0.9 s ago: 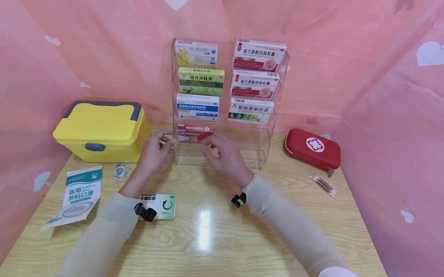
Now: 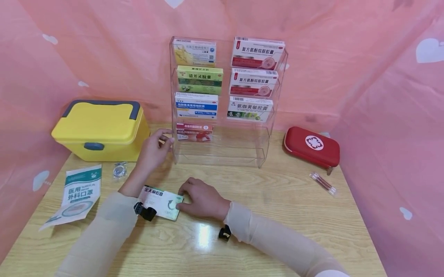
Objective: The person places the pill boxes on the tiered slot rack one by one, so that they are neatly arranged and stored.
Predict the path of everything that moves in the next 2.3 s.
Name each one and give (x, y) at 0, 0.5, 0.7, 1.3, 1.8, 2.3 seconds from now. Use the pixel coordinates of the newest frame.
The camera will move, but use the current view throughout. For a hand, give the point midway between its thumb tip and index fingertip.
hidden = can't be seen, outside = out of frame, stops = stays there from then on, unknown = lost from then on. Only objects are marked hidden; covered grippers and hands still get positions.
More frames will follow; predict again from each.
white and green pill box: (161, 203) (163, 203) (165, 204) (187, 207) (200, 184) (205, 180)
right hand: (185, 202) (179, 203) (181, 206) (209, 202) (221, 184) (228, 179)

